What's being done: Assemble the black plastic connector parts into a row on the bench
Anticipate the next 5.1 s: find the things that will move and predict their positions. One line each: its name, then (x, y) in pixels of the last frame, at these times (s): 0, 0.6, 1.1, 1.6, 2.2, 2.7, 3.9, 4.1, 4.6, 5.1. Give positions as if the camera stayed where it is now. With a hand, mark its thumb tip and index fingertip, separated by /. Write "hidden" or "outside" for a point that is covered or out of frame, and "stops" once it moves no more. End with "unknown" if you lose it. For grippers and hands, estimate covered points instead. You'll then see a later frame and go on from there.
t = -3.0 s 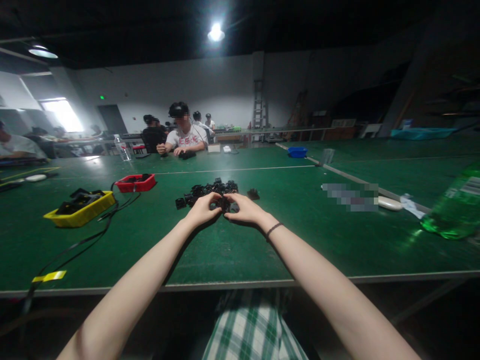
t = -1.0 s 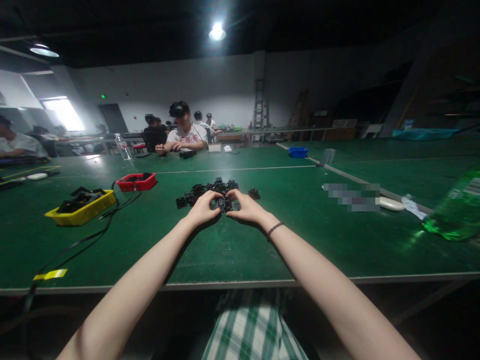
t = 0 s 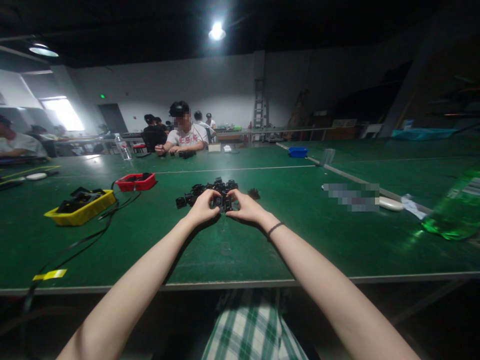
left hand: (216, 207)/(220, 198) (220, 208)/(222, 199) (222, 208)/(224, 198) (225, 209)/(225, 199) stops

